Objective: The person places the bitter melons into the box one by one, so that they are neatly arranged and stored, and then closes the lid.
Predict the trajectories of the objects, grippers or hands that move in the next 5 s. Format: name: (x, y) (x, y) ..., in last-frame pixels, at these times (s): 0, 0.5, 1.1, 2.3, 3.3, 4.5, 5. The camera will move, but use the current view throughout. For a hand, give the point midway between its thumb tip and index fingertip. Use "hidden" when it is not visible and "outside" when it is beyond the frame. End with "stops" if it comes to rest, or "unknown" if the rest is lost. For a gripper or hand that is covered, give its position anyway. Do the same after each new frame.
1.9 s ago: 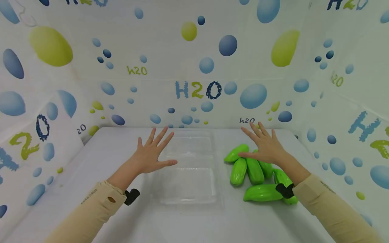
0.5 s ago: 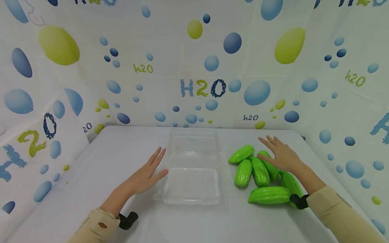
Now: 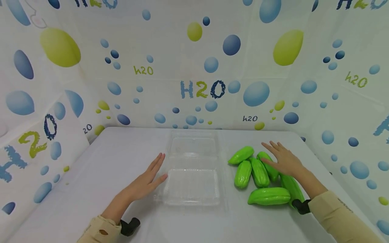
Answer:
green bitter melon: (269, 167) (269, 167) (269, 167) (271, 161) (269, 154) (257, 151) (251, 149)
left hand: (161, 164) (161, 167) (161, 170) (167, 172) stops
right hand: (258, 152) (260, 156) (260, 159) (263, 156) (262, 150) (251, 147) (244, 145)

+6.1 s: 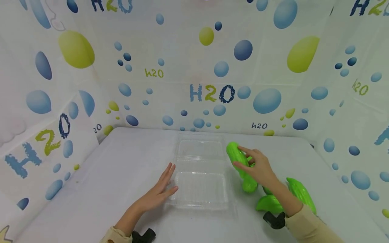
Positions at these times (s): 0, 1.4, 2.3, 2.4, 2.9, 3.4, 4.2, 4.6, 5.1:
green bitter melon: (238, 160) (216, 168) (206, 181) (205, 182) (202, 185) (200, 186) (190, 183) (184, 183) (181, 183)
right hand: (231, 155) (209, 164) (198, 177) (197, 178) (195, 182) (191, 182) (186, 180) (182, 181) (178, 182)

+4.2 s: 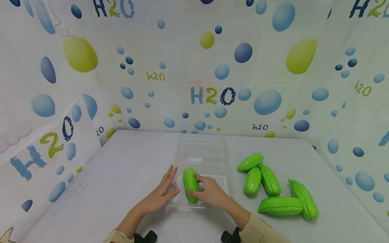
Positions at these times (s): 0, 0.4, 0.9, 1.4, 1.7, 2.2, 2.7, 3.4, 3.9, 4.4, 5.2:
green bitter melon: (191, 185) (186, 185) (182, 184) stops
right hand: (187, 182) (184, 182) (179, 184) (179, 186) (180, 185) (185, 178) (194, 170) (210, 163) (221, 159) (234, 158) (253, 161)

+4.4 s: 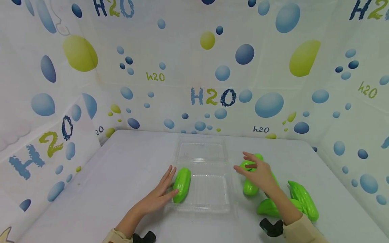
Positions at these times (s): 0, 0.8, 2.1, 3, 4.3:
green bitter melon: (270, 182) (270, 182) (270, 182) (272, 181) (261, 171)
right hand: (234, 159) (253, 162) (262, 172) (266, 178) (255, 170)

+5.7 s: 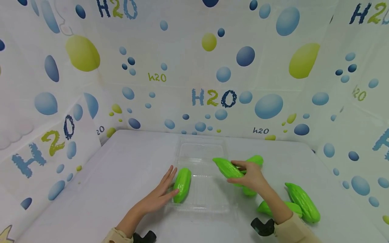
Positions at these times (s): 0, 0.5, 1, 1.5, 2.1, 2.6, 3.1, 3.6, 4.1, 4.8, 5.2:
green bitter melon: (229, 171) (220, 172) (212, 173) (207, 175) stops
right hand: (225, 171) (215, 172) (208, 174) (203, 177) (202, 179) (205, 175) (207, 173) (206, 169) (210, 163) (219, 161) (224, 161)

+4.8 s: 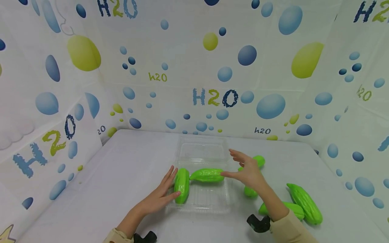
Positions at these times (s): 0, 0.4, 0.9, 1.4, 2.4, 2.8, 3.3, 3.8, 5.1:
right hand: (220, 162) (225, 162) (233, 165) (241, 169) (258, 180) (261, 184) (265, 188) (268, 194) (273, 208)

